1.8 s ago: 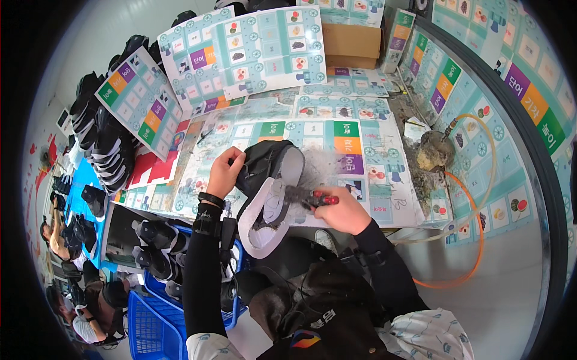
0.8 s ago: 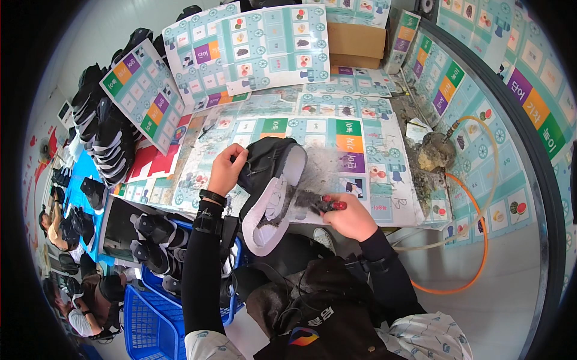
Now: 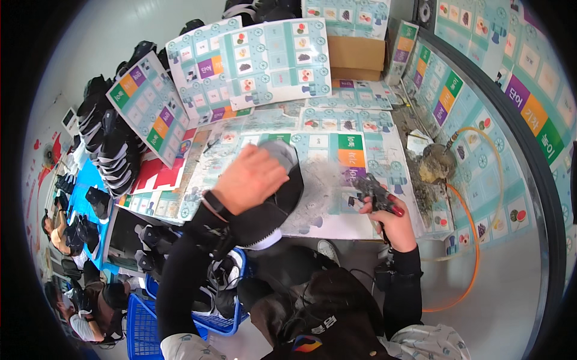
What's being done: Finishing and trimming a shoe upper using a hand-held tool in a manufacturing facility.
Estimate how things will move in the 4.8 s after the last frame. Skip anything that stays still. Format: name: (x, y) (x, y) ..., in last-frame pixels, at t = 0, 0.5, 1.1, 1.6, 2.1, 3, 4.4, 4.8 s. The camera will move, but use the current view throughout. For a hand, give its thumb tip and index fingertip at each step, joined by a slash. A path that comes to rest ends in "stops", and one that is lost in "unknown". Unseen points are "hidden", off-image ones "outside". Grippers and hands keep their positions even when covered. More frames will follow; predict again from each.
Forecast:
black shoe upper with white trim: (273, 200) (239, 195) (269, 158) (268, 156) (259, 146) (266, 175) (268, 194) (265, 191)
red-handled spray gun with hoses: (379, 195) (372, 199) (349, 204) (331, 208) (341, 196) (336, 201) (339, 216) (338, 222)
left hand: (281, 179)/(277, 176) (199, 177)/(196, 187) (311, 156)/(304, 152) (309, 156)/(303, 151) (287, 158)/(291, 140) (288, 198)/(285, 178) (284, 231)/(284, 213) (285, 225)/(282, 210)
right hand: (374, 212)/(367, 200) (369, 215)/(362, 201) (351, 215)/(349, 203) (336, 217)/(337, 211) (344, 210)/(340, 198) (345, 210)/(344, 204) (344, 229)/(342, 222) (344, 237)/(340, 231)

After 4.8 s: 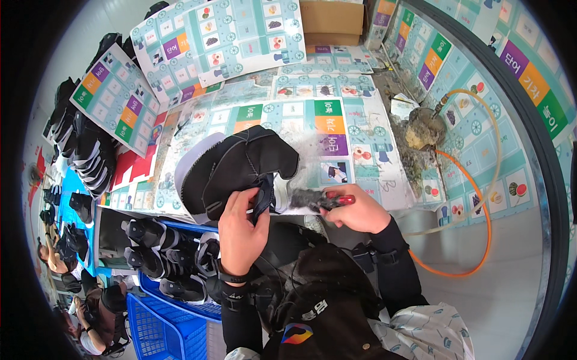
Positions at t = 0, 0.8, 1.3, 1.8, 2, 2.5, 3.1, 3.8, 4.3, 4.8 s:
black shoe upper with white trim: (237, 169) (236, 191) (237, 213) (221, 170) (249, 160) (253, 158) (252, 158) (255, 148) stops
red-handled spray gun with hoses: (320, 200) (378, 180) (378, 180) (362, 167) (365, 153) (328, 192) (323, 206) (333, 209) (325, 210) (318, 213)
left hand: (262, 205)/(257, 189) (182, 214)/(184, 205) (183, 226)/(186, 215) (174, 167)/(180, 167) (217, 140)/(224, 148) (222, 141)/(228, 149) (222, 141)/(227, 149) (234, 124)/(231, 123) stops
right hand: (330, 214)/(325, 208) (283, 192)/(285, 170) (271, 160)/(274, 169) (362, 182)/(372, 162) (366, 166)/(375, 155) (319, 207)/(318, 200) (319, 219)/(322, 211) (330, 221)/(332, 215) (322, 224)/(323, 215) (316, 225)/(319, 219)

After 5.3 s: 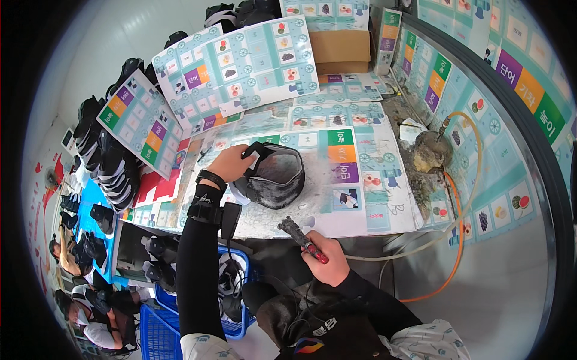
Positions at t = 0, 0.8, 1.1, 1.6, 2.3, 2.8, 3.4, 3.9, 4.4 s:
red-handled spray gun with hoses: (302, 239) (320, 252) (322, 250) (316, 257) (311, 257) (324, 248) (326, 246) (316, 253) (316, 255)
left hand: (253, 155)/(249, 154) (258, 154)/(262, 147) stops
right hand: (305, 250)/(307, 242) (327, 260)/(328, 247) (325, 261)/(325, 249) (324, 267)/(322, 255) (316, 267)/(316, 256) (327, 259)/(329, 248) (327, 258)/(329, 246) (319, 265)/(319, 253) (322, 267)/(321, 252)

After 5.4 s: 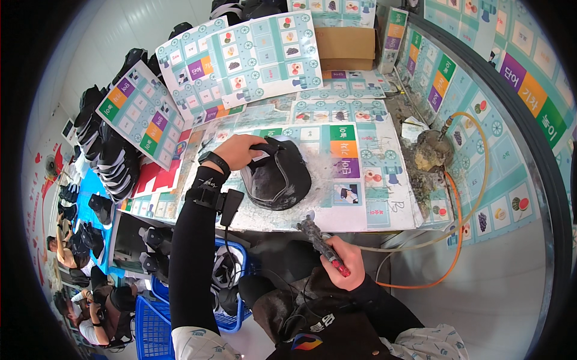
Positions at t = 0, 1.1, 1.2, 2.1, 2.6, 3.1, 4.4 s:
red-handled spray gun with hoses: (323, 246) (315, 251) (315, 251) (321, 248) (312, 253) (324, 246) (313, 249)

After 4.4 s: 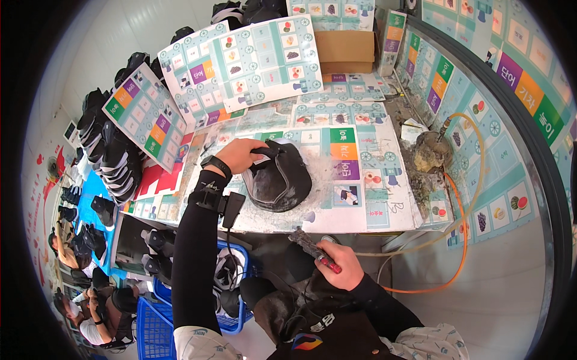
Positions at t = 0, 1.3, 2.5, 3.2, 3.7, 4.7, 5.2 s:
red-handled spray gun with hoses: (314, 250) (321, 223) (329, 223) (326, 231) (335, 226) (331, 216) (320, 226)
left hand: (261, 155)/(265, 147) (195, 206)/(196, 197) (247, 286)/(253, 283) (248, 287)/(253, 284) (250, 286)/(255, 282) (257, 285)/(259, 280) (259, 286)/(262, 280)
right hand: (319, 261)/(319, 249) (318, 235)/(322, 230) (325, 235)/(328, 232) (325, 242)/(327, 237) (332, 238)/(335, 235) (330, 229)/(333, 233) (321, 240)/(316, 236)

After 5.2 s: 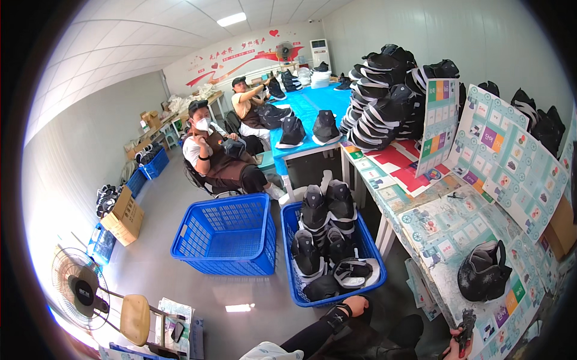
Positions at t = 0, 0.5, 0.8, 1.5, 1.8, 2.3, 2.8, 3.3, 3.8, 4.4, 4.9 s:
black shoe upper with white trim: (483, 273) (483, 273) (483, 273) (483, 273) (483, 273) (483, 273) (483, 273) (483, 273) (482, 274) (402, 220) (312, 273)
red-handled spray gun with hoses: (465, 329) (463, 329) (465, 336) (466, 337) (457, 337) (468, 336) (472, 329) (485, 330) (499, 339) (495, 344) (495, 344)
left hand: (360, 306)/(366, 305) (349, 265)/(350, 247) (358, 289)/(365, 286) (358, 305)/(360, 304) (358, 305)/(360, 304) (358, 306)/(360, 305) (357, 307)/(359, 306) (369, 302)/(366, 302) (491, 246)/(502, 245) (368, 212)/(360, 220) (269, 249)/(272, 256)
right hand: (455, 337)/(455, 332) (451, 338)/(461, 326) (456, 341)/(460, 338) (454, 342)/(457, 341) (449, 342)/(454, 341) (458, 341)/(461, 340) (461, 334)/(465, 332) (471, 339)/(485, 327) (492, 346)/(506, 340) (467, 332)/(471, 322) (414, 318)/(410, 312)

